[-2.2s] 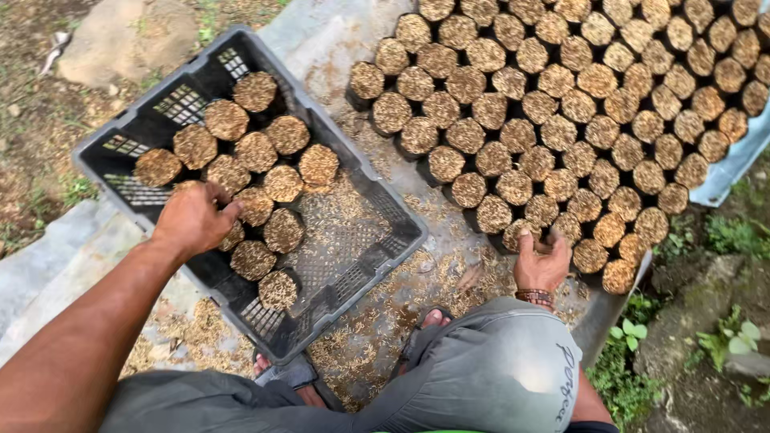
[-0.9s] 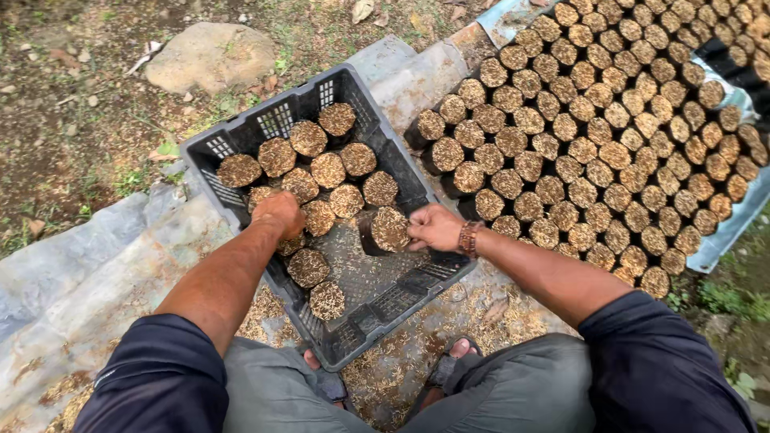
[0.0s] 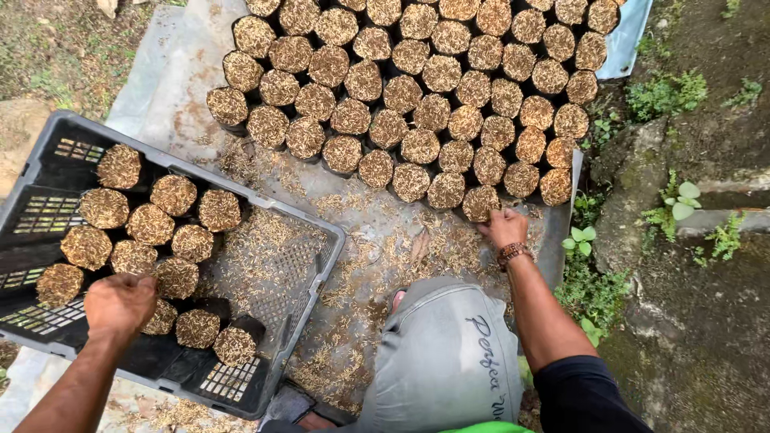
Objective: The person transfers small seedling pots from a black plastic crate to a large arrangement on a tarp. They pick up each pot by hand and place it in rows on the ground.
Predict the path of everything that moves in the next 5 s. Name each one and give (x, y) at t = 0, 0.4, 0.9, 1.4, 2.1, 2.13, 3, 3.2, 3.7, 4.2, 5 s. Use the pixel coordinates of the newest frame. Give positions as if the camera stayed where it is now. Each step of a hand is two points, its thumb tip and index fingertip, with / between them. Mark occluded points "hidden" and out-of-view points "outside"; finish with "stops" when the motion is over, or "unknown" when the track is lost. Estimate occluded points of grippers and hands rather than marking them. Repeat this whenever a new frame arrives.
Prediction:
black seedling pot: (176, 277) (129, 244) (301, 230) (414, 229) (523, 226) (522, 226) (520, 215) stops
black seedling pot: (197, 328) (197, 328) (197, 328) (197, 328) (210, 321) (211, 321) hidden hidden (232, 320) (272, 274) (285, 282)
bunch of leafy green weeds: (580, 241) (580, 241) (580, 241) (580, 241) (580, 241) (580, 241) (580, 241) (580, 241) (581, 235) (644, 265) (572, 185)
left hand: (144, 279)/(142, 292) (86, 262)/(97, 275) (269, 232)/(272, 248) (386, 230)/(375, 230) (217, 332)/(212, 313) (217, 332)/(214, 311) (232, 328)/(231, 334) (230, 323)/(228, 335) (201, 315)/(197, 326) (244, 266)/(229, 285) (253, 276)/(246, 288)
right hand: (492, 216)/(494, 227) (477, 204)/(497, 202) (436, 218)/(434, 216) (435, 236)/(432, 245) (519, 239)/(515, 245) (518, 238)/(514, 244) (566, 250)/(580, 262) (583, 269)/(585, 271) (553, 242)/(572, 250) (624, 256)/(622, 252) (588, 192)/(583, 197)

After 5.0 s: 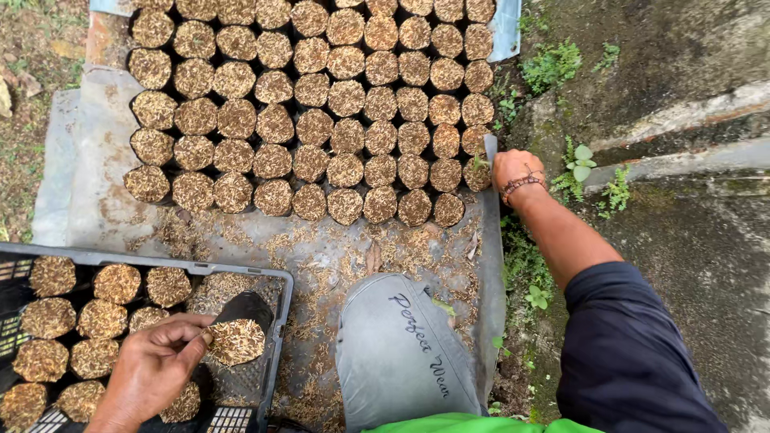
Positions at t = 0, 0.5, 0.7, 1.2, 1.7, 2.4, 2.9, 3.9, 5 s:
black seedling pot: (237, 338) (301, 258) (334, 237) (454, 191) (492, 214) (518, 240) (508, 202) (524, 197) (524, 197)
bunch of leafy green weeds: (484, 164) (544, 155) (566, 130) outside outside stops
left hand: (203, 342)/(200, 356) (253, 267)/(256, 280) (280, 246)/(285, 256) (361, 191)/(363, 201) (402, 202)/(399, 208) (437, 230)/(424, 230) (326, 250)/(325, 251) (303, 272)/(302, 271) (287, 260)/(289, 258)
right hand: (508, 161)/(506, 166) (556, 161)/(555, 157) (574, 146)/(570, 148) outside (435, 207)/(440, 212) (454, 253)/(452, 263) (482, 219)/(482, 225) (454, 226)/(449, 224) (712, 126)/(712, 128)

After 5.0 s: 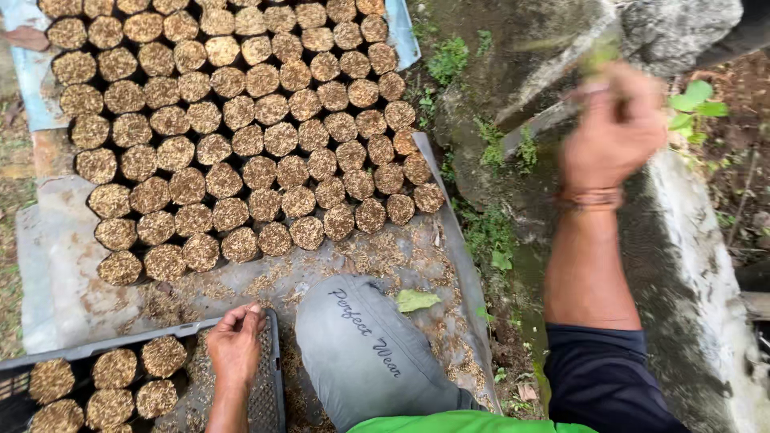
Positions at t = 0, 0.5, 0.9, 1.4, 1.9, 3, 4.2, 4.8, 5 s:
black plastic crate: (138, 385) (138, 385) (138, 385) (138, 385) (138, 385) (138, 385) (138, 385) outside outside
small green weed sprig: (599, 60) (705, 136) (716, 145) (734, 160) (734, 160) (734, 160) hidden hidden hidden
left hand: (256, 307)/(259, 305) (262, 301)/(264, 299) (254, 307)/(255, 304) (260, 300)/(262, 297) (262, 298)/(265, 295) (250, 295)/(253, 292) (177, 342)/(179, 339) outside outside
right hand: (590, 107)/(591, 108) (695, 152)/(717, 138) unknown

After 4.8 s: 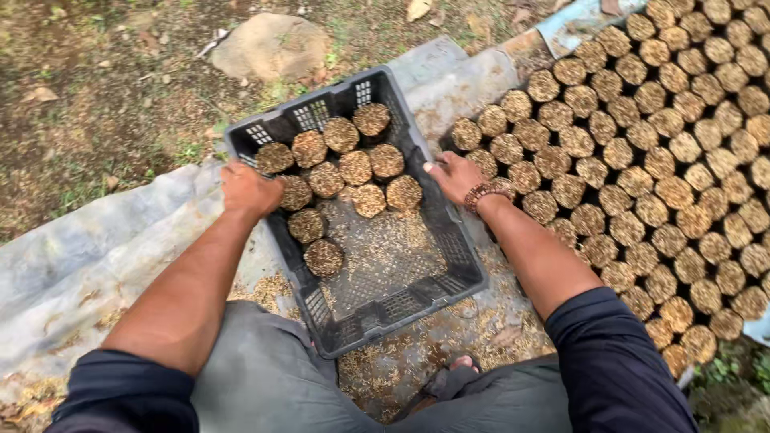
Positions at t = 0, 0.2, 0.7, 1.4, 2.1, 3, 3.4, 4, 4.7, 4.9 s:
black plastic crate: (355, 214) (362, 210) (317, 216) (280, 208) stops
black seedling pot: (403, 192) (403, 192) (403, 192) (349, 209) (346, 213) (443, 130) (431, 131) (432, 120) stops
black seedling pot: (368, 200) (368, 200) (368, 200) (368, 200) (368, 200) (368, 200) (368, 200) (368, 200) (306, 200) (307, 195)
left hand: (286, 182)/(238, 169) (283, 207)/(274, 209) (224, 204)/(207, 195) (265, 195)/(237, 178) (318, 203)/(293, 212) (299, 196)/(278, 213) (305, 189)/(286, 209) (304, 190)/(282, 209) (272, 188)/(270, 191) (274, 188)/(270, 185)
right hand: (429, 168)/(442, 161) (421, 159)/(436, 167) (384, 175)/(398, 186) (337, 227)/(350, 231) (358, 227)/(351, 235) (439, 146)/(431, 153) (412, 161)/(422, 128) (423, 131)/(418, 123) (317, 193)/(329, 199) (324, 194)/(329, 206)

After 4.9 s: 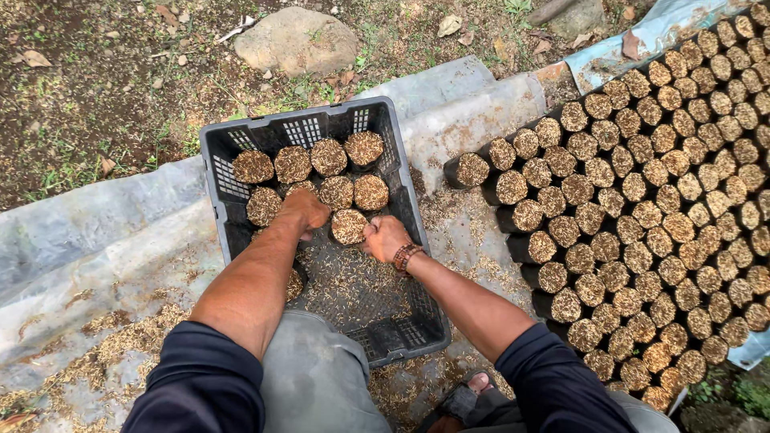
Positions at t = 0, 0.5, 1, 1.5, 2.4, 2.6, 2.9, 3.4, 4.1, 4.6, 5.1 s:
black seedling pot: (349, 226) (482, 212) (488, 196) (480, 199) (487, 206) stops
black seedling pot: (336, 192) (336, 192) (336, 192) (336, 192) (370, 181) (422, 174) (488, 227) (503, 228) (496, 230) (494, 238) (494, 238)
black seedling pot: (369, 191) (369, 191) (369, 191) (369, 191) (369, 191) (369, 191) (369, 191) (369, 191) (366, 192) (374, 162) (481, 200)
left hand: (322, 216)/(315, 212) (335, 219)/(331, 207) (333, 220)/(330, 208) (331, 210)/(330, 218) (352, 193)/(343, 208) (377, 176)/(370, 207) (361, 208)/(344, 220) (364, 209)/(345, 224) (340, 221)/(345, 209) (352, 173)/(349, 190) (342, 164)/(344, 187)
right hand: (366, 227)/(369, 239) (499, 216)/(500, 223) (493, 208)/(489, 218) (500, 203)/(495, 221) (383, 197)/(380, 211) (439, 194)/(437, 206) (505, 237)/(504, 245) (504, 241)/(496, 246) (504, 243)/(494, 253) (401, 181)/(403, 200) (504, 215)/(506, 229)

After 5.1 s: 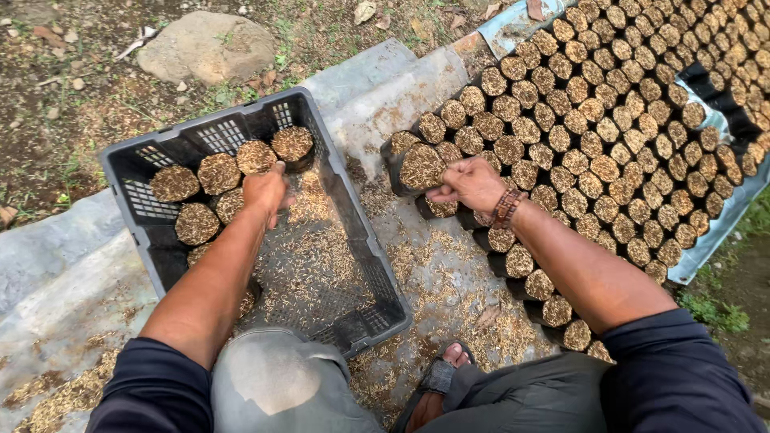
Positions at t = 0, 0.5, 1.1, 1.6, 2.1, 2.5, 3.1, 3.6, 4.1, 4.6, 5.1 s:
black seedling pot: (419, 167) (466, 241) (463, 232) (456, 228) stops
black seedling pot: (291, 143) (308, 152) (420, 182) (504, 265) (477, 258) (475, 257) (484, 251) (488, 255) (488, 255) (488, 255) hidden
black seedling pot: (245, 301) (245, 301) (245, 301) (245, 301) (245, 301) (229, 303) (308, 231) (485, 288) (489, 285) (488, 287) hidden
left hand: (279, 161)/(287, 184) (292, 167)/(299, 181) (372, 197)/(370, 217) (486, 257)/(468, 265) (313, 265)/(304, 261) (230, 278)/(230, 275) (286, 219)/(286, 220) (460, 274)/(455, 277) (465, 266)/(455, 271) (471, 265)/(462, 269) (274, 181)/(265, 179)
right hand: (442, 176)/(446, 189) (471, 259)/(470, 264) (465, 245)/(459, 252) (494, 276)/(486, 285) (475, 274)/(469, 280) (475, 270)/(471, 279) (461, 272)/(481, 248) (494, 302)/(484, 305) (492, 306)/(491, 305) (492, 307)/(483, 312) (453, 251)/(456, 254)

